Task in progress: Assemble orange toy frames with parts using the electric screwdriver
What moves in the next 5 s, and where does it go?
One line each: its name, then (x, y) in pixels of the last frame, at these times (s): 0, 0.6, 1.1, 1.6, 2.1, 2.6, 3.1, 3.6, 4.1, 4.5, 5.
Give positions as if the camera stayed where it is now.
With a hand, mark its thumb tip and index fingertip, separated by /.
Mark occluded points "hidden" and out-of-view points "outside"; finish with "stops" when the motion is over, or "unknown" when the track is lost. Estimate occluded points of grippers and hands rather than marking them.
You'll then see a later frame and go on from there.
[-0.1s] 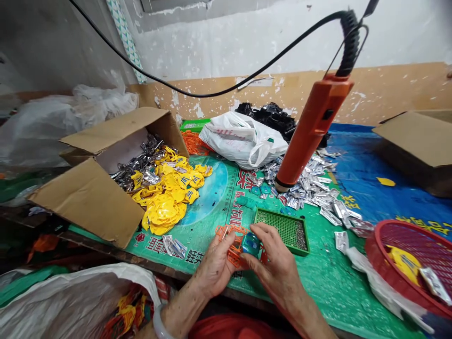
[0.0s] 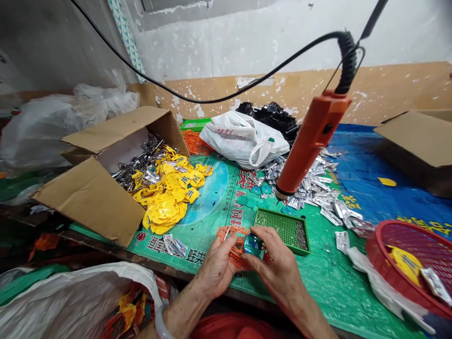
orange lattice toy frame: (237, 246) (238, 244) (239, 246) (239, 244) (238, 247) (237, 248) (238, 248) (238, 248) (239, 247) (245, 251) (255, 264)
small teal plastic part: (253, 245) (251, 249) (251, 251) (249, 248) (250, 250) (248, 250) (248, 251) (248, 253) (247, 253) (249, 255) (257, 262)
left hand: (239, 233)/(240, 230) (243, 237)/(243, 231) (250, 246)/(247, 233) (246, 240)/(245, 231) (243, 240)/(245, 231) (241, 241)/(246, 236) (243, 244)/(246, 236) (253, 256)/(252, 238) (250, 255)/(251, 240) (253, 257)/(251, 244) (261, 264)/(259, 250)
right hand: (246, 251)/(248, 230) (245, 255)/(248, 229) (245, 256)/(246, 232) (248, 257)/(251, 240) (247, 259)/(251, 242) (248, 258)/(249, 243) (248, 259)/(249, 244) (248, 263)/(248, 248) (250, 263)/(249, 247) (266, 260)/(265, 241) (283, 165)/(290, 147)

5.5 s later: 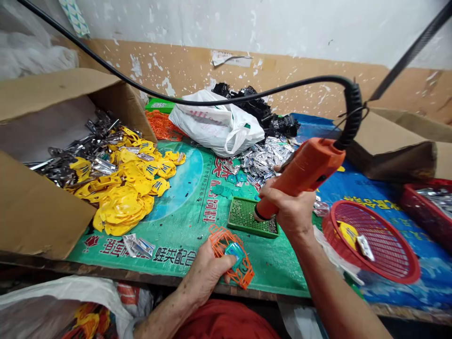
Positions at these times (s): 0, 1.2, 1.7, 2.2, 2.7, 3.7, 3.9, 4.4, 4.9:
orange-red electric screwdriver: (300, 177) (298, 181) (314, 173) (316, 204) (314, 203) (346, 195) (334, 176) (304, 183) (299, 183)
right hand: (262, 187)/(270, 180) (261, 192)/(269, 193) (269, 186)/(279, 179) (262, 219)/(276, 184) (255, 223)/(267, 191) (273, 216)/(285, 189) (276, 193)/(288, 184) (260, 195)/(268, 193) (257, 196)/(265, 194)

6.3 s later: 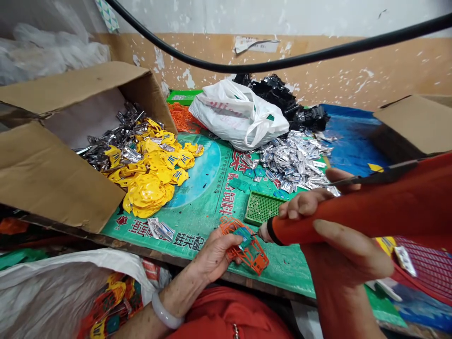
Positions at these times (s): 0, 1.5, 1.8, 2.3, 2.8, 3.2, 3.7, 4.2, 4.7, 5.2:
orange-red electric screwdriver: (367, 209) (374, 211) (378, 214) (387, 220) (402, 219) (356, 172) (334, 176) (330, 176) (328, 177) (326, 177)
right hand: (315, 220)/(342, 196) (315, 222)/(329, 176) (313, 224)/(329, 183) (303, 229)/(321, 188) (318, 228)/(340, 199) (298, 185)/(316, 171) (286, 187)/(297, 186) (282, 190)/(297, 179) (282, 192)/(295, 176) (281, 190)/(296, 188)

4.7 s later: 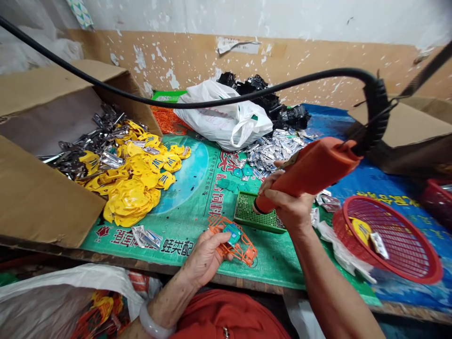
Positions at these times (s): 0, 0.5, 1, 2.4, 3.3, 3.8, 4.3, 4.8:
orange-red electric screwdriver: (307, 174) (306, 175) (321, 172) (332, 169) (330, 221) (324, 219) (333, 225) (331, 227)
right hand: (265, 191)/(277, 175) (264, 189)/(278, 187) (273, 183)/(285, 183) (280, 184)/(291, 173) (284, 233)/(298, 181) (276, 236)/(290, 186) (263, 241)/(277, 191) (255, 239)/(266, 205)

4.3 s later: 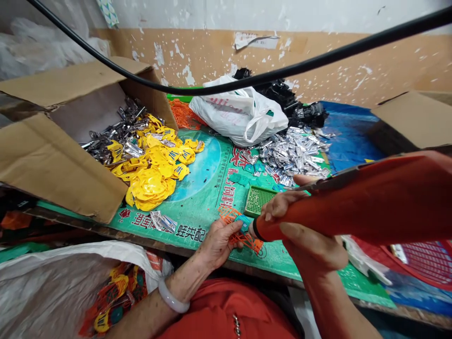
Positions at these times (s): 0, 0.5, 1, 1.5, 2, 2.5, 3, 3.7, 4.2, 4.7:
orange lattice toy frame: (241, 233) (240, 233) (227, 227) (203, 250) (222, 249) (238, 264) (210, 228) (240, 239) (250, 221) (253, 222)
small teal plastic part: (244, 224) (242, 224) (229, 221) (205, 243) (226, 243) (243, 256) (214, 221) hidden hidden hidden
orange-red electric screwdriver: (357, 202) (354, 203) outside (383, 186) (352, 139) (310, 100) stops
left hand: (246, 222)/(246, 220) (246, 222)/(245, 222) (231, 222)/(231, 216) (205, 243)/(206, 228) (225, 236)/(229, 229) (242, 249)/(243, 242) (209, 223)/(210, 218) (247, 229)/(250, 225) (250, 246)/(262, 228) (250, 249)/(270, 236)
right hand: (282, 222)/(296, 179) (273, 221)/(284, 192) (312, 211)/(328, 208) (322, 191)/(344, 186) (309, 179)/(328, 158) (235, 188)/(235, 182) (233, 157)/(238, 151) (248, 242)/(246, 230) (260, 233)/(254, 227) (261, 243)/(258, 233)

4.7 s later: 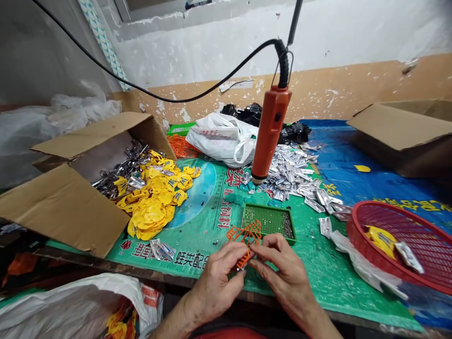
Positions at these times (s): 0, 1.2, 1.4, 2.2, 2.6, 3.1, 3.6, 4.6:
orange lattice toy frame: (244, 239) (247, 251) (248, 251) (247, 254) (246, 257) (246, 260) (254, 258) (253, 260)
small silver trim part: (245, 261) hidden hidden hidden hidden hidden (250, 278) (253, 283)
left hand: (245, 269)/(262, 252) (243, 278)/(262, 269) (243, 280)/(263, 271) (239, 284)/(256, 283) (239, 286)/(255, 284) (240, 287)/(253, 288) (236, 276)/(249, 264) (237, 285)/(246, 288)
right hand: (254, 260)/(247, 249) (265, 273)/(259, 272) (265, 273)/(259, 272) (259, 279)/(257, 282) (255, 283)/(256, 286) (255, 284)/(253, 282) (264, 282)/(258, 277) (272, 286)/(263, 278)

